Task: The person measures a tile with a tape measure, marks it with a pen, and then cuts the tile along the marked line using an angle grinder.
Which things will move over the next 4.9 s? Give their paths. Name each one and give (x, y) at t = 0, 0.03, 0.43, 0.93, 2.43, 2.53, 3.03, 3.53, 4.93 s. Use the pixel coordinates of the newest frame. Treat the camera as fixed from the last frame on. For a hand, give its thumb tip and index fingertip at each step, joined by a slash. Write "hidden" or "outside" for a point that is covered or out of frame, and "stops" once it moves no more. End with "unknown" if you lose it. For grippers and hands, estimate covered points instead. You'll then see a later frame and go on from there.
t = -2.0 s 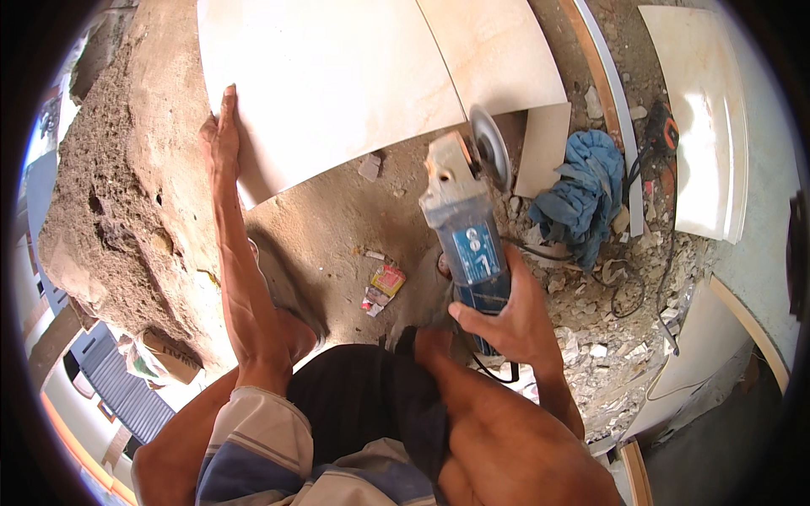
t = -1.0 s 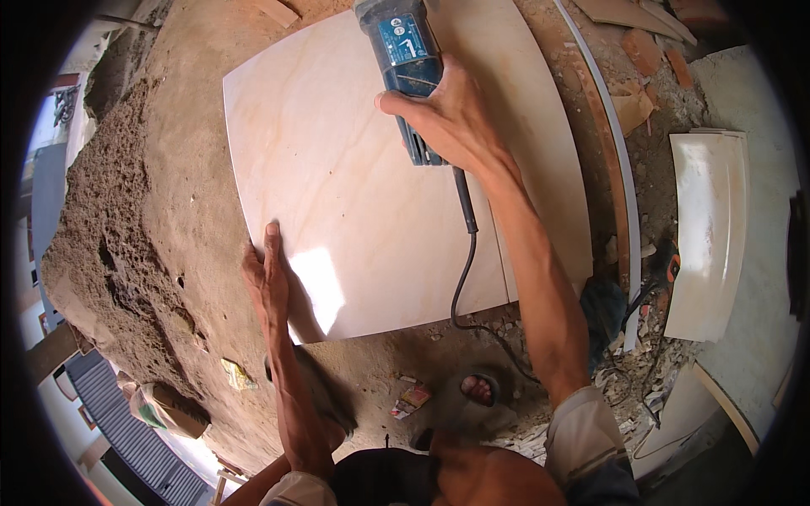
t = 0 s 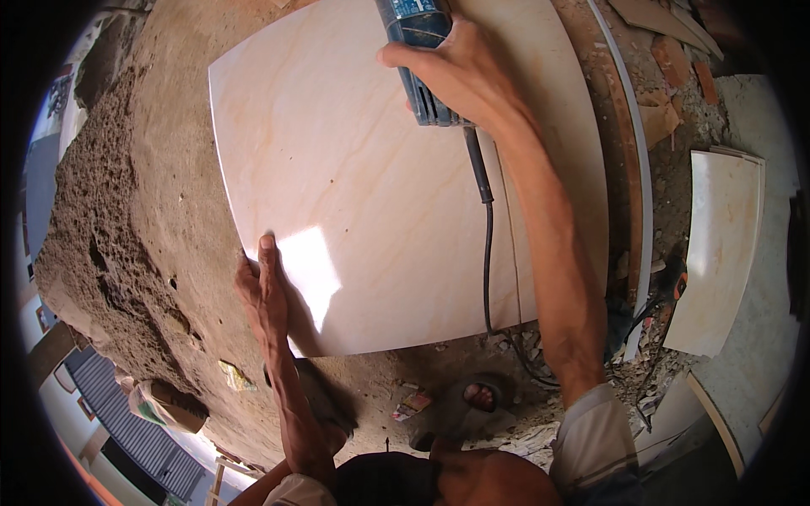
blue angle grinder: (418, 18) (417, 18) (416, 18) (414, 15) (418, 20) (417, 21) (419, 25) (423, 30) (429, 44)
left hand: (267, 236)/(270, 264) (266, 236)/(269, 265) (266, 236)/(269, 263) (266, 236)/(270, 260) (264, 234)/(268, 253) (264, 236)/(267, 248) (262, 236)/(267, 248) (263, 235)/(264, 247) (262, 234)/(270, 254)
right hand: (392, 53)/(412, 50) (391, 53)/(410, 51) (392, 53)/(413, 59) (397, 44)/(411, 56) (394, 49)/(416, 75) (400, 51)/(422, 77) (395, 51)/(419, 77) (395, 59)/(422, 87) (393, 74)/(420, 100)

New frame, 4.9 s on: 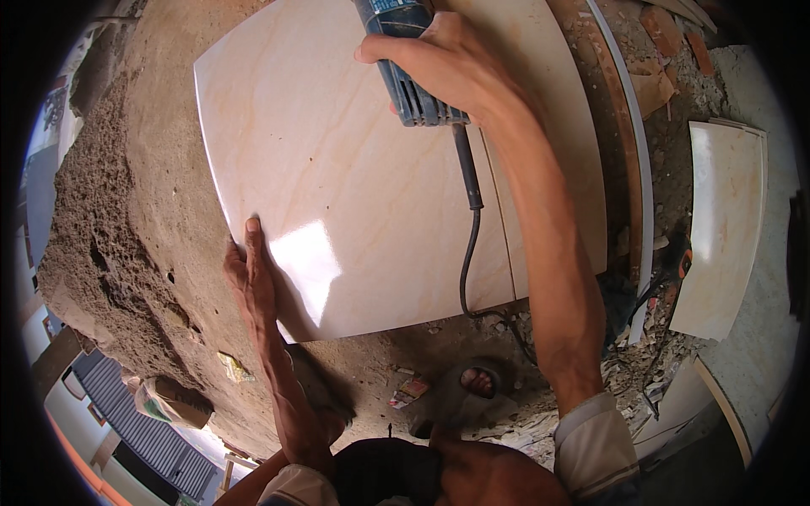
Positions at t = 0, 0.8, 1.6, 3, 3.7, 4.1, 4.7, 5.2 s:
blue angle grinder: (395, 15) (398, 22) (398, 22) (402, 37) (404, 41) (407, 48) (413, 57) (416, 64)
right hand: (360, 47)/(390, 71) (372, 60)/(405, 81) (372, 54)/(405, 76) (374, 69)/(410, 98) (377, 77)/(410, 99) (381, 86)/(413, 111) (381, 93)/(424, 114) (388, 101)/(435, 112)

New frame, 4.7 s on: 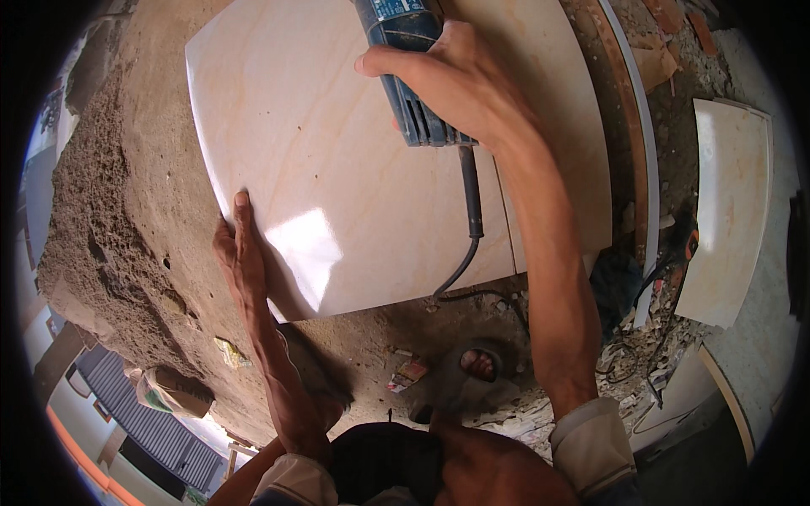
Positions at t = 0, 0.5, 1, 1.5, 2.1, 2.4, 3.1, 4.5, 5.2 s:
blue angle grinder: (401, 19) (404, 25) (407, 32) (412, 38) (415, 45) (414, 46) (420, 59) (428, 78) (436, 93)
right hand: (368, 55)/(415, 77) (374, 61)/(427, 75) (378, 77)/(441, 81) (392, 93)/(439, 80) (379, 109)/(413, 119) (375, 113)/(408, 120) (388, 130)/(418, 139) (399, 160)/(430, 163) (403, 175)/(436, 176)

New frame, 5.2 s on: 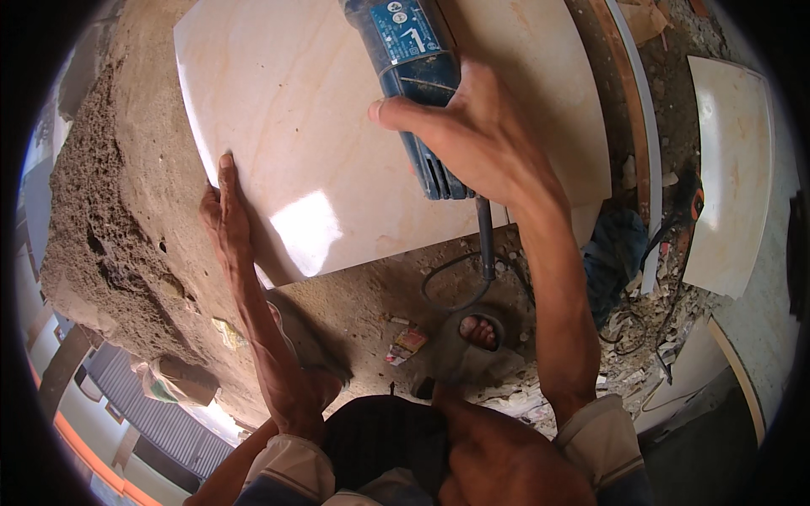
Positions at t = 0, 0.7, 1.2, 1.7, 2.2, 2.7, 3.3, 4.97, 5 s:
blue angle grinder: (409, 37) (410, 44) (415, 50) (420, 63) (423, 71) (426, 80) (434, 104) (445, 143) (444, 143)
large cream marble-patterned tile: (359, 92) (361, 93) (361, 93) (363, 93) (363, 95) (365, 98) (365, 102) (364, 109) (364, 109)
right hand: (379, 116)/(417, 121) (393, 129)/(426, 134) (385, 132)/(418, 131) (402, 153)/(433, 147) (405, 163)/(432, 155) (409, 174)/(437, 163) (416, 193)/(443, 173) (421, 232)/(447, 198) (422, 231)/(447, 197)

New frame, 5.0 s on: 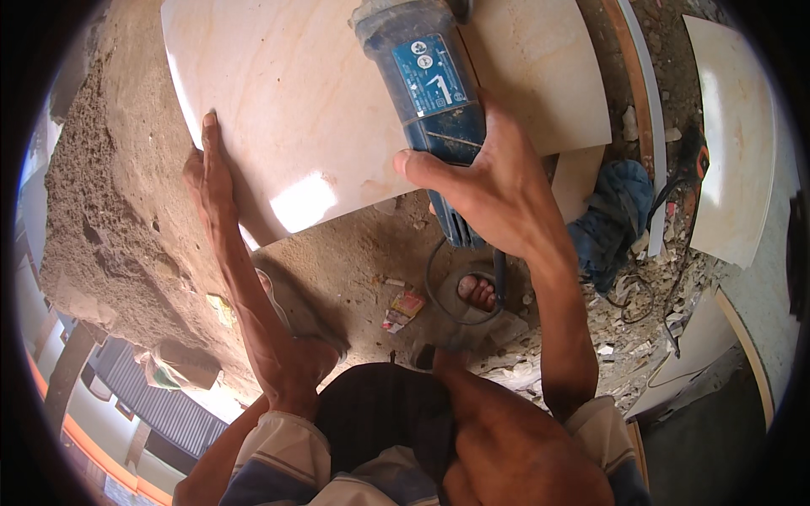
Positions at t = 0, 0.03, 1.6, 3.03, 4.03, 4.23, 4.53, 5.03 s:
blue angle grinder: (429, 73) (429, 74) (441, 102) (451, 139) (454, 147) (457, 156) (462, 169) (465, 177)
right hand: (407, 163)/(435, 132) (408, 163)/(436, 132) (417, 191)/(446, 149) (426, 223)/(456, 173) (434, 228)/(466, 180) (437, 237)/(468, 185) (435, 250)/(469, 194) (439, 257)/(471, 203)

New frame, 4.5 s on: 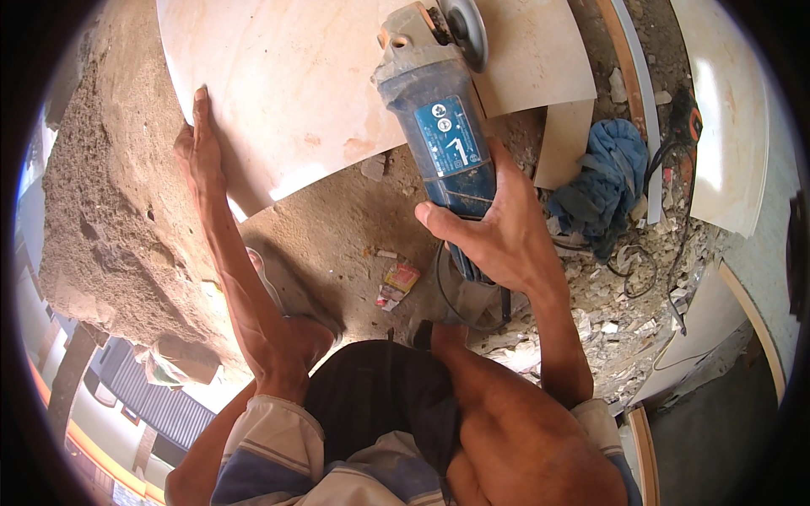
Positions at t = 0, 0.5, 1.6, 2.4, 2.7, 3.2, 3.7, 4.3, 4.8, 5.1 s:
blue angle grinder: (445, 128) (449, 137) (455, 159) (469, 196) (473, 212) (463, 181) (457, 162) (460, 158) (458, 177) (462, 182)
large cream marble-patterned tile: (342, 48) (343, 49) (343, 49) (343, 48) (344, 48) (343, 48) (341, 52) (327, 57) stops
right hand: (421, 209)/(455, 156) (426, 217)/(458, 166) (434, 238)/(467, 185) (449, 267)/(476, 215) (454, 283)/(480, 229) (441, 257)/(472, 203) (440, 238)/(469, 190) (439, 235)/(474, 184) (437, 252)/(469, 198) (441, 258)/(472, 202)

